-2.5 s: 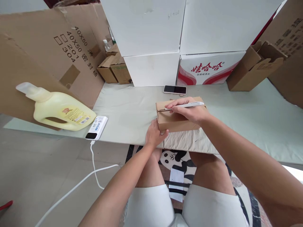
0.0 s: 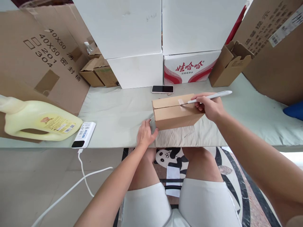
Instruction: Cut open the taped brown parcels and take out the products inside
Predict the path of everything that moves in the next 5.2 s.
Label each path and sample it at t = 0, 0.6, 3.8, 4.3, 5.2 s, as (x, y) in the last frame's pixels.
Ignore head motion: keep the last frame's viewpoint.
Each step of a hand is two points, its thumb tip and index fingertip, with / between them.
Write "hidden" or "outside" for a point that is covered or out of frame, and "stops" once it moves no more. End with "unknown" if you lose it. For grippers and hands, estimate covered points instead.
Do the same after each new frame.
white utility knife: (209, 97) (230, 110) hidden (214, 122) (214, 122)
small plain brown parcel: (178, 112) (179, 112) hidden (188, 119) (188, 109)
pink glass cup product box: hidden hidden hidden (196, 99) (147, 89)
left hand: (155, 128)/(151, 120) (156, 128)/(152, 122) (155, 128)/(153, 125) (155, 128)/(153, 124) (147, 112)/(142, 96)
right hand: (195, 99)/(193, 101) (218, 104)/(220, 105) unknown

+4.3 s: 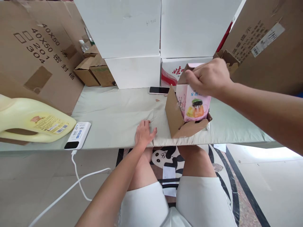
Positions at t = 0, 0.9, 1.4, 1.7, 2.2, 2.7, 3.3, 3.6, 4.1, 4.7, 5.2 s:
small plain brown parcel: (185, 119) (184, 109) (184, 109) (184, 109) (184, 109) (184, 109) (184, 109) (184, 109) (184, 109) (182, 107) (232, 91)
pink glass cup product box: (193, 100) (149, 89) (143, 96) (148, 96) (180, 43) (250, 48) (225, 96) (218, 87) (213, 72) stops
left hand: (153, 128)/(151, 124) (150, 110)/(143, 96) (143, 110)/(138, 102) (147, 107)/(142, 100) (167, 60)/(168, 63) (156, 95)/(156, 100) (165, 124)/(160, 130) (164, 125)/(159, 131) (163, 125)/(159, 131) (165, 123)/(161, 129) (165, 123)/(160, 128)
right hand: (185, 72)/(190, 86) (123, 47)/(144, 70) (142, 64)/(141, 71) (148, 82)/(143, 77) (181, 69)/(179, 39) (244, 67)/(244, 54) (227, 94)/(232, 102) (221, 86)/(221, 92) (206, 85)/(208, 85) (190, 120)/(189, 117) (241, 93)/(245, 91)

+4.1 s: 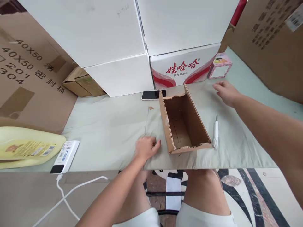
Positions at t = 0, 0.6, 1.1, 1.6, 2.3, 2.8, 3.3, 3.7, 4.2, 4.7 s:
small plain brown parcel: (184, 123) (179, 119) (253, 90) (234, 73) (230, 72) stops
long brown parcel printed COCONUT: (91, 83) (91, 83) (91, 83) (91, 83) (91, 83) (89, 81) (90, 83) (84, 99) (117, 115) (153, 123)
left hand: (158, 141)/(154, 147) (159, 140)/(156, 144) (159, 138)/(156, 143) (159, 139)/(155, 144) (149, 137)/(149, 143) (81, 79)/(73, 77) (92, 76)/(80, 76) (87, 103)/(70, 100) (119, 131)/(103, 119) (118, 132)/(125, 132)
right hand: (213, 84)/(216, 84) (185, 149)/(184, 141) (270, 100)/(277, 94) (237, 71)/(250, 84) (155, 159)/(154, 145) (154, 160)/(150, 147) (156, 161)/(151, 146) (154, 159)/(154, 147) (155, 160)/(155, 147) (159, 154)/(158, 152)

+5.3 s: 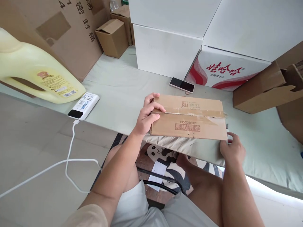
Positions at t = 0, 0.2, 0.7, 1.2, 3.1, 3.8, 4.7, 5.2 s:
white utility knife: (229, 135) (237, 136) (228, 133) (202, 142) hidden (209, 121) stops
long brown parcel printed COCONUT: (188, 118) (188, 118) (187, 118) (189, 117) (188, 118) (181, 128) (203, 125) (203, 126)
pale blue product box: hidden hidden hidden hidden hidden (175, 125) (175, 125) (185, 125)
left hand: (158, 115)/(162, 114) (158, 116)/(162, 114) (158, 115)/(162, 115) (160, 121)/(160, 110) (154, 116)/(155, 105) (146, 108)/(143, 112) (180, 106)/(178, 107) (205, 137)/(205, 131)
right hand: (221, 139)/(225, 133) (235, 138)/(244, 130) (216, 129)/(218, 117) (177, 131)/(176, 129) unknown

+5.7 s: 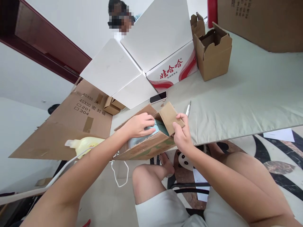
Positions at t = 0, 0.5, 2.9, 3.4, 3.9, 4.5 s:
long brown parcel printed COCONUT: (149, 136) (151, 138) (125, 123) stops
pale blue product box: (146, 134) (146, 131) (186, 140) (169, 119) (164, 101) (165, 99)
left hand: (155, 128)/(153, 130) (138, 130)/(132, 135) (155, 124)/(154, 114) (150, 121)/(154, 114) (155, 126)/(153, 108) (148, 117)/(154, 114)

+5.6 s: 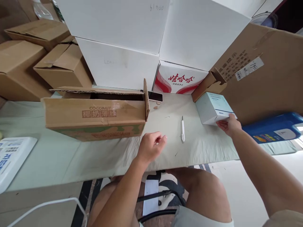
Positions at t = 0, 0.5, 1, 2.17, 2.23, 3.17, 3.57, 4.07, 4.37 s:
long brown parcel printed COCONUT: (97, 115) (97, 115) (108, 118) (232, 117) (238, 117) (205, 105) (190, 100) stops
left hand: (166, 136)/(156, 145) (168, 137)/(158, 144) (163, 146)/(152, 153) (167, 156)/(164, 157) (167, 155)/(164, 157) (166, 147)/(164, 151) (164, 150)/(159, 155) (144, 153)/(134, 162) (141, 155)/(128, 162)

